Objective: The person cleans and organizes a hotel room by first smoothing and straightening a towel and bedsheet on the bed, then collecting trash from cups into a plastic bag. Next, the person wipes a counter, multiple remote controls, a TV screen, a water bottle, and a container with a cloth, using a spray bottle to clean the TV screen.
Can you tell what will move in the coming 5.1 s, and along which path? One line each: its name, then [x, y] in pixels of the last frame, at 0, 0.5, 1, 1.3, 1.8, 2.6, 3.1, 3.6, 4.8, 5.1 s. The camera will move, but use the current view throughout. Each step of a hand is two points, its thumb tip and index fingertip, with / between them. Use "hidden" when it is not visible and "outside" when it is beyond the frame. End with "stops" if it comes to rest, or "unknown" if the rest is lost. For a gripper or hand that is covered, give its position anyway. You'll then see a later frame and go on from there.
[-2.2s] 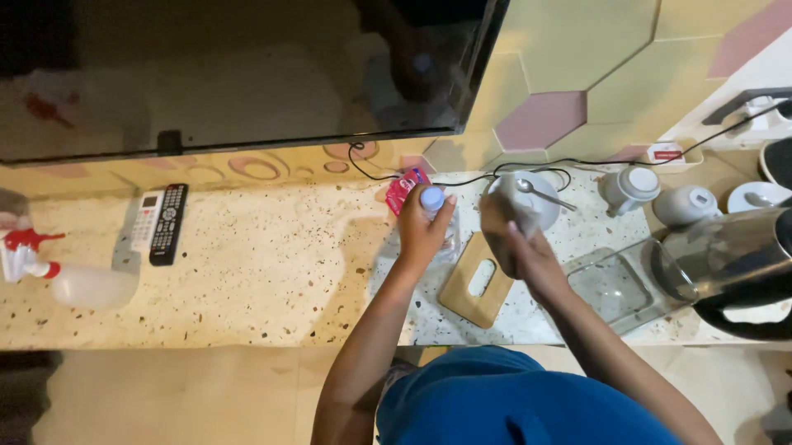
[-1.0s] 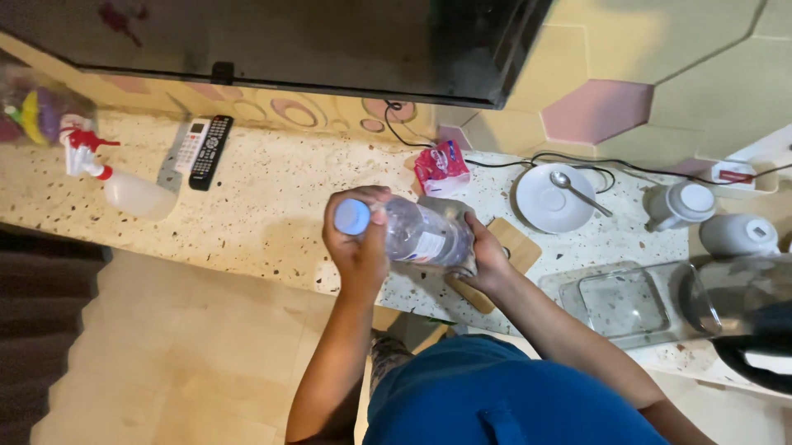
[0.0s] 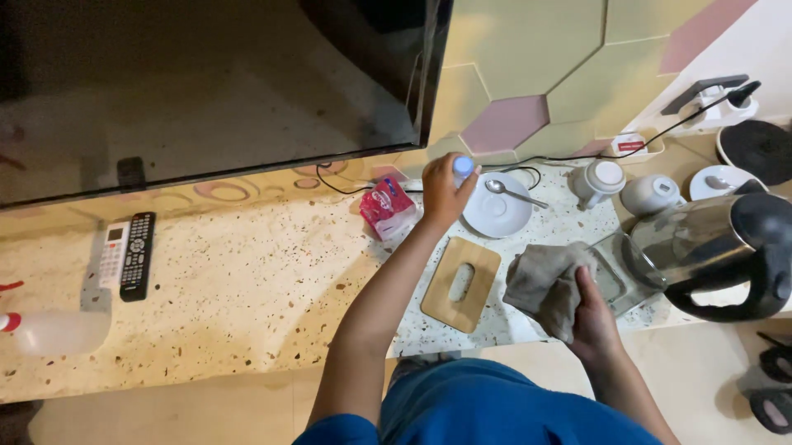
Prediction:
clear water bottle with blue cap: [455, 183] [446, 168] [455, 169] stops
gray cleaning cloth: [548, 284] [556, 280] [697, 311] [733, 344] [527, 226] [444, 252] [402, 306] [400, 330] [423, 386] [432, 305]
clear rectangular plastic container: [621, 272] [621, 272] [621, 272] [617, 283] [505, 258] [446, 329] [394, 362] [355, 372] [370, 377] [396, 352]
left hand: [479, 170]/[464, 159] [469, 167]/[435, 137] [575, 329]/[591, 319] [591, 337]/[592, 332] [508, 244]/[529, 242] [434, 318]/[454, 312] [392, 352]/[410, 342] [321, 363]/[351, 340] [320, 365]/[350, 327] [379, 321]/[400, 303]
right hand: [585, 268]/[546, 262] [597, 264]/[558, 256] [758, 311]/[708, 277] outside/[731, 300] [524, 271]/[530, 226] [449, 259]/[438, 262] [425, 321]/[396, 310] [429, 353]/[391, 294] [409, 422]/[400, 413] [432, 337]/[419, 291]

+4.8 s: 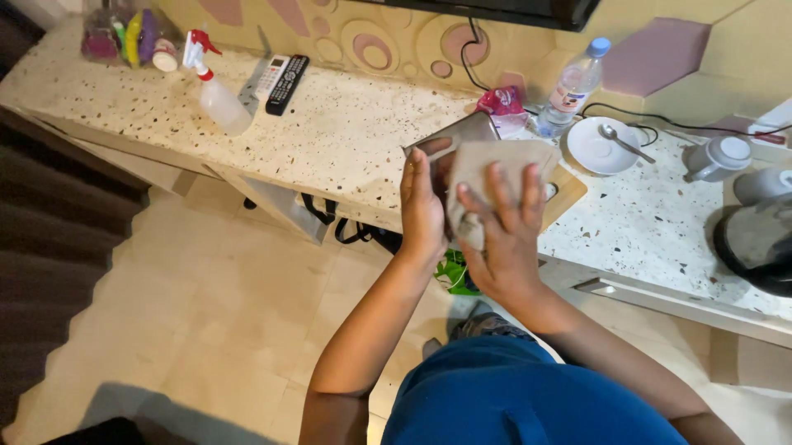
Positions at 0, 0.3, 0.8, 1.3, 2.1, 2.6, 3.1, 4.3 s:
gray cleaning cloth: [497, 179] [528, 130] [596, 146] [597, 231] [619, 223] [672, 201] [663, 164] [606, 148]
clear rectangular plastic container: [455, 167] [477, 160] [538, 178] [597, 185] [580, 163] [593, 190] [611, 190] [561, 191]
left hand: [418, 156]/[447, 147] [476, 139]/[495, 141] [542, 172]/[551, 170] [524, 181]/[545, 170] [505, 199]/[533, 201] [520, 206]/[534, 222] [565, 196]/[557, 214] [491, 181]/[491, 196]
right hand: [470, 219]/[474, 182] [514, 165]/[523, 110] [580, 169]/[588, 111] [583, 264]/[582, 230] [586, 257]/[609, 218] [667, 257]/[636, 203] [680, 164]/[660, 137] [613, 132]/[583, 148]

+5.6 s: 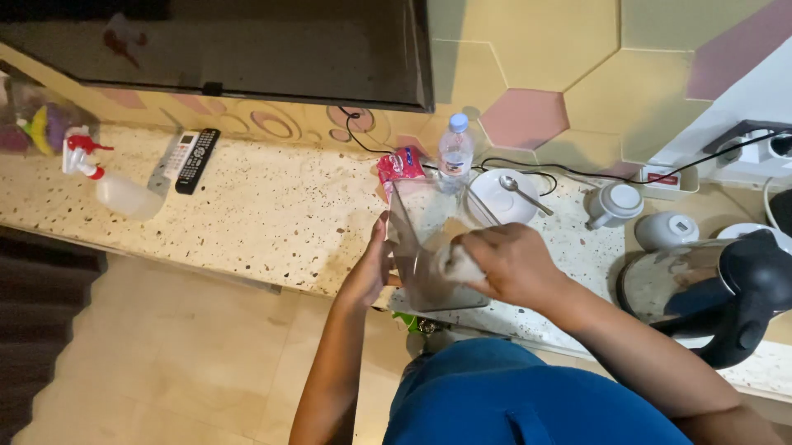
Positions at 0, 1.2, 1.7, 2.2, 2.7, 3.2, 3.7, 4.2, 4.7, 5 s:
gray cleaning cloth: [458, 261] [453, 254] [480, 238] [509, 201] [448, 220] [434, 276] [430, 262] [438, 191] [436, 210] [427, 247]
clear rectangular plastic container: [439, 245] [386, 226] [421, 231] [432, 215] [475, 212] [464, 200] [452, 225] [421, 234] [419, 213] [426, 204]
left hand: [377, 227]/[399, 224] [341, 236]/[358, 191] [377, 238]/[365, 194] [426, 224]/[365, 185] [439, 233]/[390, 176] [452, 215]/[395, 145] [448, 219]/[429, 146] [432, 230]/[433, 155] [415, 212]/[387, 152] [425, 202]/[387, 144]
right hand: [454, 272]/[462, 244] [474, 300]/[430, 274] [480, 209]/[467, 213] [537, 190]/[516, 185] [466, 247]/[478, 277] [448, 275]/[459, 267] [463, 262]/[440, 256] [457, 225]/[438, 205] [432, 261]/[410, 247] [423, 260]/[431, 250]

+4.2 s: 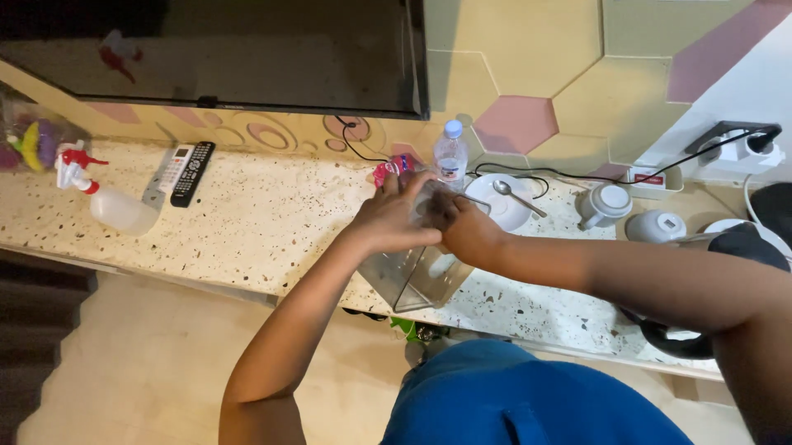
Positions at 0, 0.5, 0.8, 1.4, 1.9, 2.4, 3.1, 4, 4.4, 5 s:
gray cleaning cloth: [436, 208] [434, 226] [426, 262] [438, 246] [441, 225] [490, 205] [438, 203] [436, 201] [431, 231] [451, 211]
clear rectangular plastic container: [421, 247] [419, 226] [426, 217] [459, 208] [444, 227] [412, 217] [442, 210] [431, 203] [441, 210] [479, 219]
left hand: [431, 242]/[431, 172] [415, 226]/[388, 169] [424, 216]/[389, 160] [474, 254]/[414, 189] [451, 274]/[392, 218] [412, 234]/[351, 193] [427, 223]/[377, 165] [426, 219]/[370, 161] [426, 226]/[375, 165] [451, 234]/[406, 172]
right hand: [455, 241]/[436, 221] [430, 276]/[409, 261] [422, 275]/[429, 265] [430, 229]/[409, 225] [479, 199]/[444, 196] [528, 206]/[493, 183] [447, 262]/[420, 234] [439, 239]/[433, 199] [434, 260]/[432, 240] [456, 226]/[448, 191]

